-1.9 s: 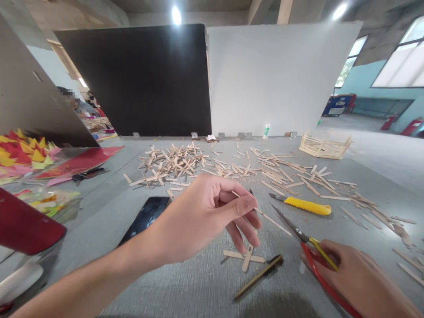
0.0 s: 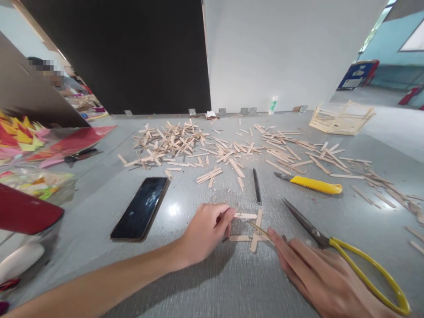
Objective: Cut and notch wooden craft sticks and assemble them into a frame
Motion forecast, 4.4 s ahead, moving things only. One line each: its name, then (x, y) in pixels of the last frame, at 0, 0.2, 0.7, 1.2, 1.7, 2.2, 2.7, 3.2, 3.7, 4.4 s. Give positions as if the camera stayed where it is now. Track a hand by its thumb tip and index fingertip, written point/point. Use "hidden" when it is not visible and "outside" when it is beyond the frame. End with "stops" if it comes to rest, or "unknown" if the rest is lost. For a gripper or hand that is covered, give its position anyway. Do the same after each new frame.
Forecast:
slim gold craft knife: (270, 237) (267, 235) (266, 235) (265, 236) (266, 235) (269, 239) (274, 239) (280, 235) (278, 233) (278, 233)
wooden craft stick: (240, 216) (241, 216) (242, 216) (242, 216) (242, 216) (245, 217) (244, 214) (246, 212) (247, 212) (248, 215)
left hand: (236, 209)/(226, 234) (236, 209)/(226, 235) (237, 209)/(227, 235) (238, 209)/(228, 236) (239, 209)/(228, 236) (242, 204)/(239, 224) (259, 227)/(244, 217) (247, 219)/(250, 228) (245, 220)/(249, 225) (241, 223)/(249, 224)
right hand: (305, 261)/(273, 238) (309, 262)/(268, 235) (311, 264)/(267, 237) (302, 261)/(263, 233) (305, 263)/(262, 231) (294, 267)/(269, 242) (287, 259)/(271, 234) (286, 243)/(269, 230) (285, 239)/(268, 227) (283, 236)/(268, 231)

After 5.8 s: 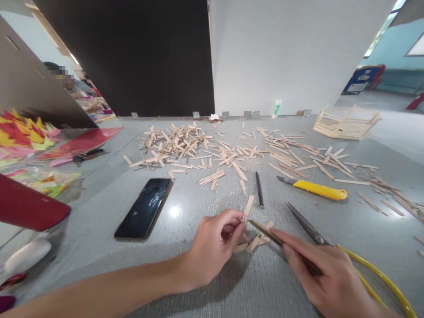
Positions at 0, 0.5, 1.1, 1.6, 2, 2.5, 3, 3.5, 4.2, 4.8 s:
slim gold craft knife: (280, 242) (279, 241) (275, 242) (275, 242) (274, 242) (271, 246) (271, 247) (271, 244) (270, 249) (275, 244)
wooden craft stick with hole: (260, 237) (262, 230) (262, 228) (262, 228) (262, 228) (259, 224) stops
wooden craft stick: (251, 244) (251, 243) hidden hidden hidden (255, 233) stops
left hand: (246, 225)/(248, 228) (255, 230)/(248, 222) (256, 229)/(241, 218) (255, 228)/(239, 218) (255, 229)/(241, 220) (250, 235)/(244, 224) (247, 236)/(244, 223) (252, 230)/(245, 218) (250, 230)/(245, 219) (250, 227)/(245, 211)
right hand: (288, 249)/(271, 235) (288, 252)/(272, 233) (286, 256)/(268, 229) (286, 255)/(268, 230) (284, 255)/(266, 231) (289, 268)/(270, 239) (287, 268)/(267, 241) (290, 267)/(269, 237) (286, 269)/(263, 243) (294, 274)/(262, 240)

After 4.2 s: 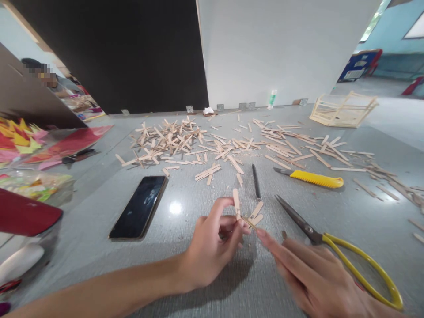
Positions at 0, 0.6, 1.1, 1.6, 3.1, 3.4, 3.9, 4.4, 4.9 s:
slim gold craft knife: (266, 241) (271, 235) (277, 215) (287, 209) (281, 216) (281, 229) (279, 232) (275, 239) (274, 242)
wooden craft stick: (238, 212) (240, 207) (238, 206) (261, 217) (250, 212) (245, 203) (244, 206) (244, 212) (245, 214)
left hand: (247, 223)/(241, 212) (247, 220)/(241, 205) (243, 218)/(239, 212) (245, 227)/(246, 232) (247, 226)/(250, 211) (243, 217)/(241, 237) (242, 217)/(235, 241) (241, 222)/(230, 243) (241, 222)/(230, 243)
right hand: (283, 260)/(260, 235) (291, 264)/(259, 232) (286, 234)/(268, 207) (290, 233)/(276, 214) (284, 233)/(266, 211) (289, 244)/(277, 219) (285, 239)/(267, 220) (279, 243)/(262, 225) (275, 242)/(260, 228)

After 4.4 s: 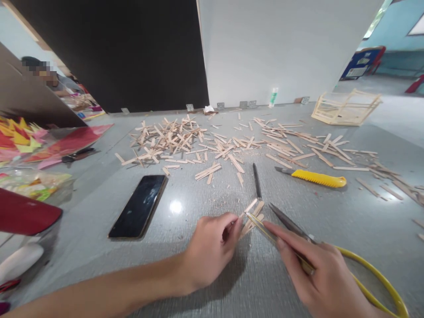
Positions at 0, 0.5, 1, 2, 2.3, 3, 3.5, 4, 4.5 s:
slim gold craft knife: (276, 239) (275, 242) (277, 239) (276, 235) (276, 231) stops
wooden craft stick: (244, 212) (245, 213) (246, 209) (241, 203) stops
left hand: (241, 222)/(231, 243) (242, 222)/(230, 244) (244, 219)/(238, 237) (246, 215)/(241, 235) (245, 215)/(240, 235) (243, 214)/(239, 234) (246, 215)/(242, 235) (242, 215)/(243, 230) (244, 212)/(242, 233)

